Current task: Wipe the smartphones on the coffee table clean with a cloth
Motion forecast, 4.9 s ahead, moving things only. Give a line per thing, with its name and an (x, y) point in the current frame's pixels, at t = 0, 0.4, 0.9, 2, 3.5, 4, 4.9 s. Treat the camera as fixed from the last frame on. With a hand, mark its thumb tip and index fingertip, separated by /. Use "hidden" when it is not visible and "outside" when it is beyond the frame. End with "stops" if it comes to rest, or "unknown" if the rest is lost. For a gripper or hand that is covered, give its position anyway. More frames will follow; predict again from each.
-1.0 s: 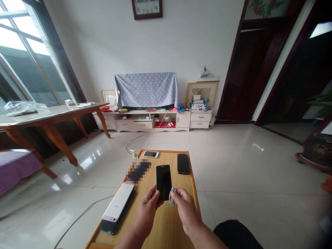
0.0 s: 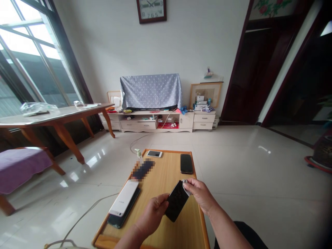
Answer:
black smartphone: (176, 201) (177, 204) (176, 210) (167, 196) (183, 207) (184, 209) (175, 198)
small white cloth: (186, 187) (187, 191) (188, 198) (180, 204) (193, 191) (192, 186) (187, 189)
left hand: (172, 202)/(177, 201) (172, 205)/(175, 209) (168, 209)/(171, 209) (154, 179)/(159, 186) (183, 213)/(180, 216) (184, 215)/(180, 218) (180, 210)/(172, 196)
right hand: (185, 183)/(184, 185) (185, 185)/(183, 189) (185, 191)/(184, 198) (178, 196)/(179, 202) (191, 184)/(188, 187) (194, 181)/(189, 182) (187, 184)/(186, 184)

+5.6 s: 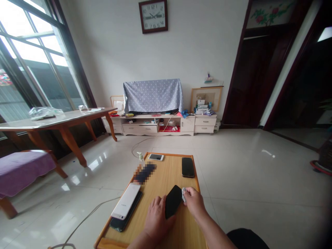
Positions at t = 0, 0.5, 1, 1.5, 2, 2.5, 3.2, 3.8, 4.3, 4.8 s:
black smartphone: (173, 201) (171, 202) (166, 203) stops
small white cloth: (184, 194) (181, 194) (177, 195) (171, 200) (171, 199) (165, 201) (156, 204) (164, 198) (159, 201) (157, 209)
left hand: (172, 218)/(166, 197) (170, 217)/(167, 198) (168, 218)/(163, 198) (160, 217)/(155, 197) (159, 218)/(154, 197) (157, 219)/(152, 197) (155, 217)/(149, 196) (157, 219)/(150, 196) (155, 218)/(150, 197) (153, 221)/(150, 197)
right hand: (182, 189)/(183, 191) (183, 194)/(180, 192) (179, 199)/(176, 194) (168, 211)/(167, 200) (168, 208)/(167, 199) (164, 209)/(166, 199) (154, 212)/(153, 204) (163, 198)/(164, 191) (158, 206)/(158, 197) (157, 216)/(157, 205)

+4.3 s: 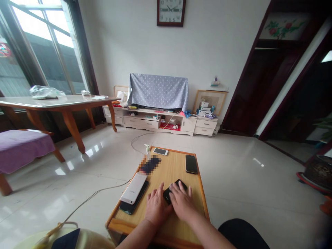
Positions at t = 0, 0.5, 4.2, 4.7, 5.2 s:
small white cloth: (172, 189) (171, 195) (184, 183) (176, 185) (174, 192)
right hand: (172, 192)/(170, 185) (172, 201)/(170, 192) (177, 187)/(172, 184) (172, 193)/(168, 185) (173, 200)/(169, 192)

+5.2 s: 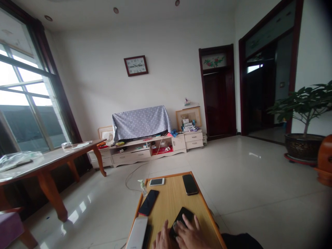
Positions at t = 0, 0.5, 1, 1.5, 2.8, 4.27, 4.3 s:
small white cloth: (177, 225) (176, 232) (176, 234) (176, 235) (175, 234) (175, 215) (176, 214)
left hand: (174, 243)/(165, 222) (174, 246)/(166, 223) (171, 247)/(166, 224) (171, 247)/(167, 224) (176, 246)/(167, 224) outside/(162, 226) outside/(162, 226)
right hand: (177, 236)/(172, 228) (177, 241)/(172, 232) (177, 243)/(171, 235) (178, 243)/(171, 236) (178, 242)/(173, 233) (173, 221)/(174, 216) (174, 218)/(175, 214)

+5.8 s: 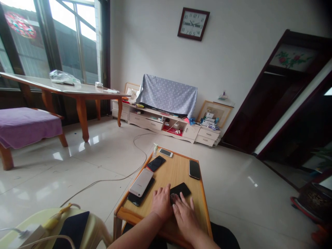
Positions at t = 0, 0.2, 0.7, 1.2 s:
small white cloth: (175, 198) (185, 189) (187, 190) (182, 191)
right hand: (176, 204)/(172, 195) (185, 196)/(184, 190) (184, 196)/(184, 190) (180, 197)/(179, 191)

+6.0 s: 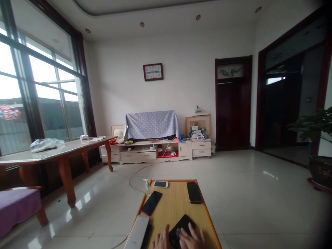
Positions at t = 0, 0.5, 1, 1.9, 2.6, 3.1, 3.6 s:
small white cloth: hidden (176, 231) (188, 227) (184, 233) (187, 236) (195, 219) (186, 220)

